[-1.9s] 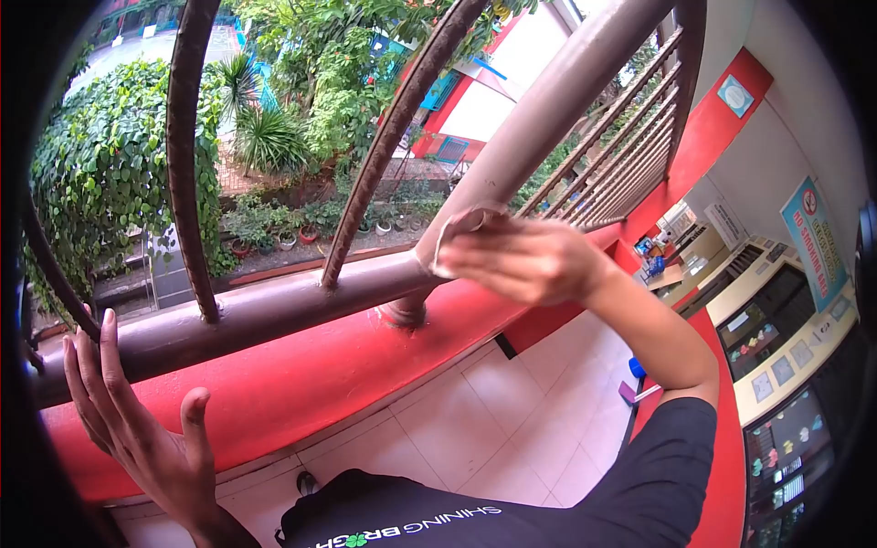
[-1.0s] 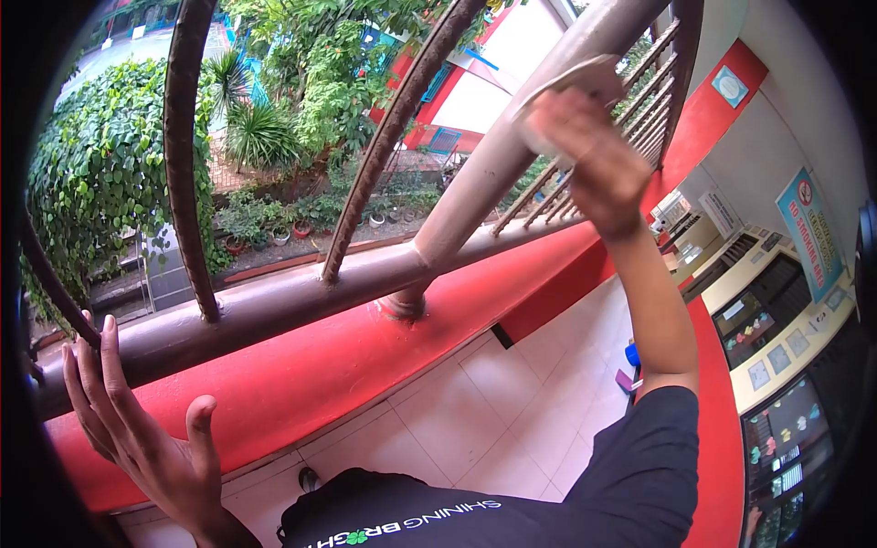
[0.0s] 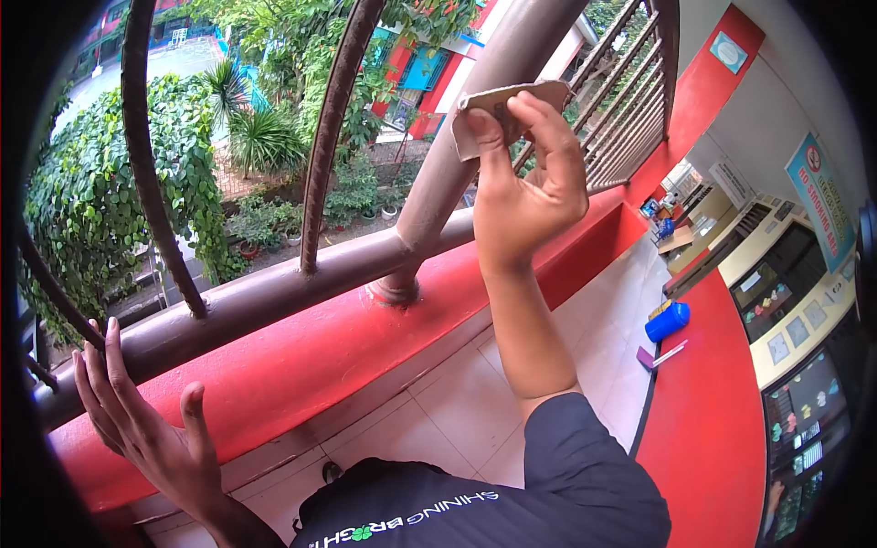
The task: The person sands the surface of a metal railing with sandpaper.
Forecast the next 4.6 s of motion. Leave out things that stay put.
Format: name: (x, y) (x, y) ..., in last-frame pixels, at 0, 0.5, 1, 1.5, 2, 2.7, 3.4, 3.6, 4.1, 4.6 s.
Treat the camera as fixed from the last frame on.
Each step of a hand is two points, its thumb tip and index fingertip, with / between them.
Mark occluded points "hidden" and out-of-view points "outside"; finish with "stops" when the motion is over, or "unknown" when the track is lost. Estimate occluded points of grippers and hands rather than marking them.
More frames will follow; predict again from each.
piece of sandpaper: (504, 115) (495, 100) (510, 35) (462, 115) (487, 146) (462, 141) (462, 139) outside outside outside
right hand: (480, 123)/(502, 104) (471, 51)/(471, 82) outside/(479, 38) (432, 42)/(499, 66) (494, 105)/(536, 119) (431, 109)/(434, 123) (441, 90)/(446, 105) outside outside outside

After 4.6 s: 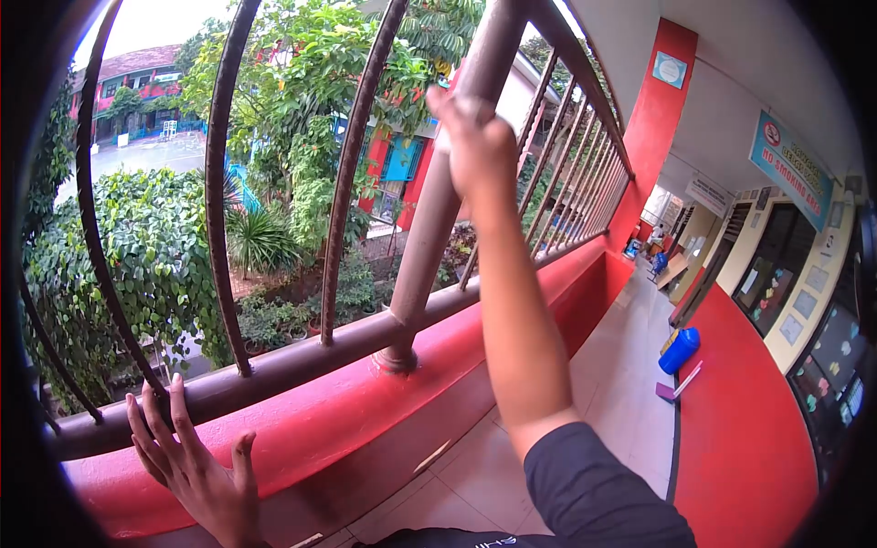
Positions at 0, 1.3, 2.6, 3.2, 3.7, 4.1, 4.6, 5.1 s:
piece of sandpaper: (469, 115) hidden (465, 120) (445, 123) (466, 124) (438, 188) (439, 221) (409, 271)
right hand: (434, 94)/(440, 117) outside/(571, 5) (483, 117)/(501, 122) (481, 87)/(483, 95) (443, 119)/(446, 111) (414, 172)/(427, 165) (427, 192)/(412, 166) (392, 249)/(398, 248)

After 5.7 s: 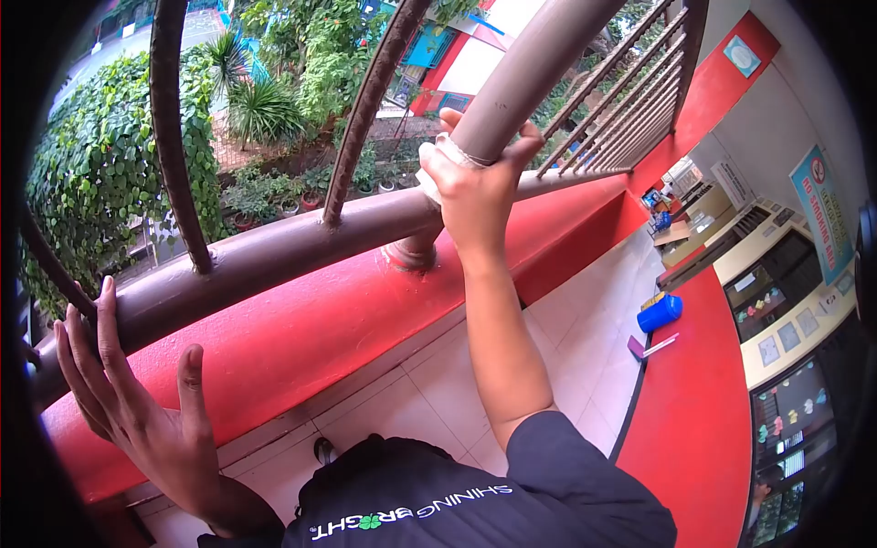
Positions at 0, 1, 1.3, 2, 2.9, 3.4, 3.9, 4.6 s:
piece of sandpaper: (445, 164) (513, 107) (507, 104) (514, 111) (519, 104) (513, 103) (537, 54) (562, 15)
right hand: (429, 134)/(503, 112) (478, 80)/(575, 129) (490, 80)/(539, 144) (489, 115)/(530, 119) (474, 122)/(493, 72) (488, 74)/(538, 64) (504, 34)/(495, 58) outside

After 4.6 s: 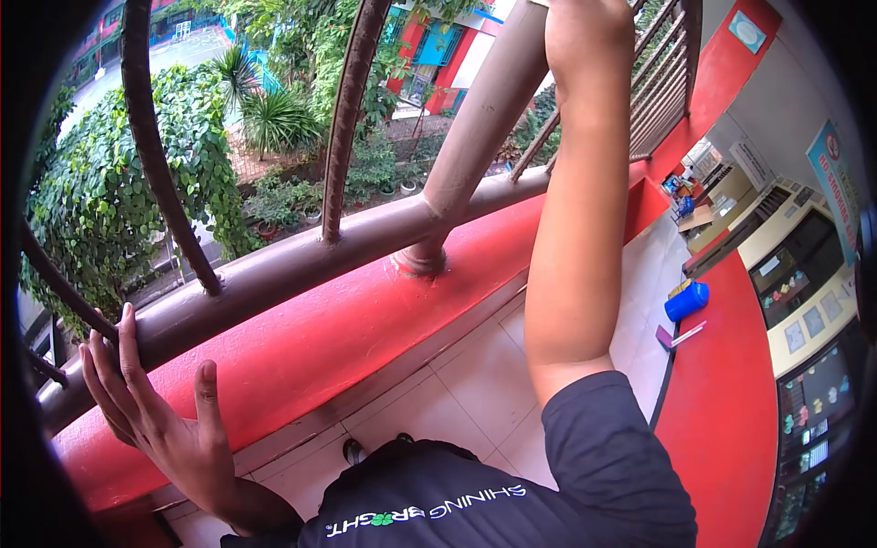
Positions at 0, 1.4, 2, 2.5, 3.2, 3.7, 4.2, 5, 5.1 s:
piece of sandpaper: (540, 4) (501, 99) (499, 56) (502, 67) (476, 63) (458, 199) outside (485, 94) (454, 198)
right hand: outside (438, 73)/(597, 46) (462, 132)/(476, 96) (535, 131)/(486, 79) (532, 54)/(501, 33) (490, 193)/(460, 174) (572, 39)/(534, 16) (537, 86)/(504, 74) (492, 172)/(466, 163)

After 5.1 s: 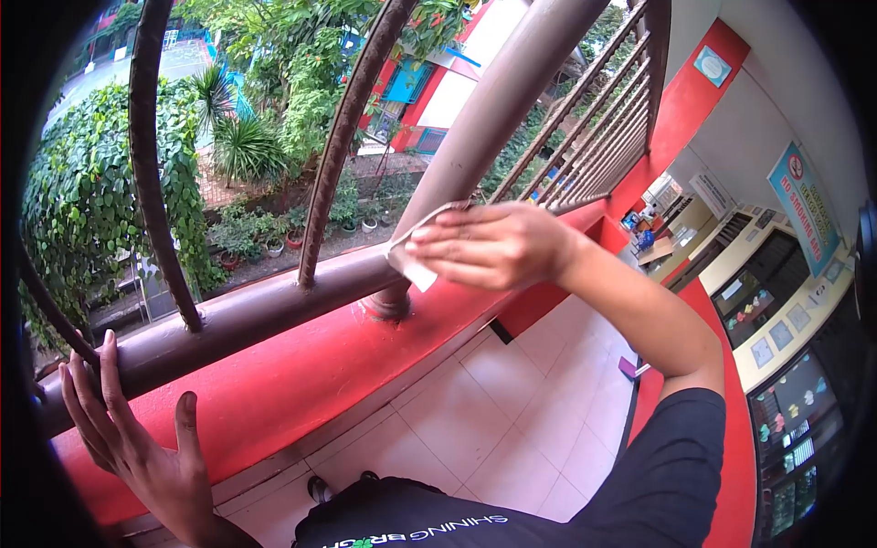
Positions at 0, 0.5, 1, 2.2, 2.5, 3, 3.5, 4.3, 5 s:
piece of sandpaper: (422, 249) (520, 59) (385, 210) (397, 248) (417, 208) (556, 107) (425, 155) hidden hidden
right hand: (458, 226)/(435, 217) (473, 166)/(456, 153) (420, 205)/(425, 199) (438, 238)/(403, 232) (441, 226)/(410, 222) (572, 101)/(567, 73) (573, 133)/(449, 135) (489, 209)/(468, 147) (617, 44)/(621, 16)

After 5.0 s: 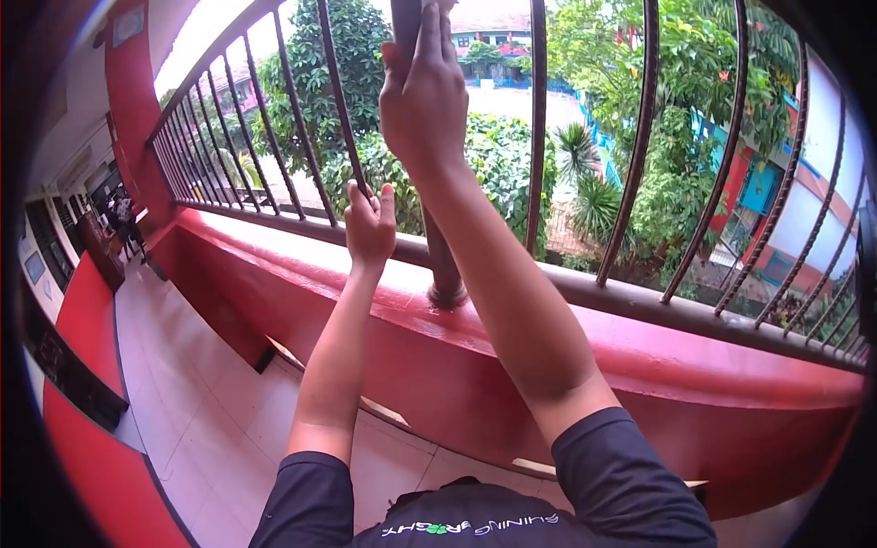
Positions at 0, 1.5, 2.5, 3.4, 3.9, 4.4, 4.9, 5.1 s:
piece of sandpaper: hidden hidden hidden (365, 11) (374, 44) (414, 214) (417, 228) (418, 159)
left hand: (388, 187)/(373, 195) (388, 192)/(370, 187) (358, 228)/(365, 206) stops
right hand: (395, 53)/(441, 5) outside outside (365, 57)/(383, 22) (382, 109)/(386, 65) (411, 238)/(412, 204) (421, 221)/(420, 214) (422, 212)/(420, 197)

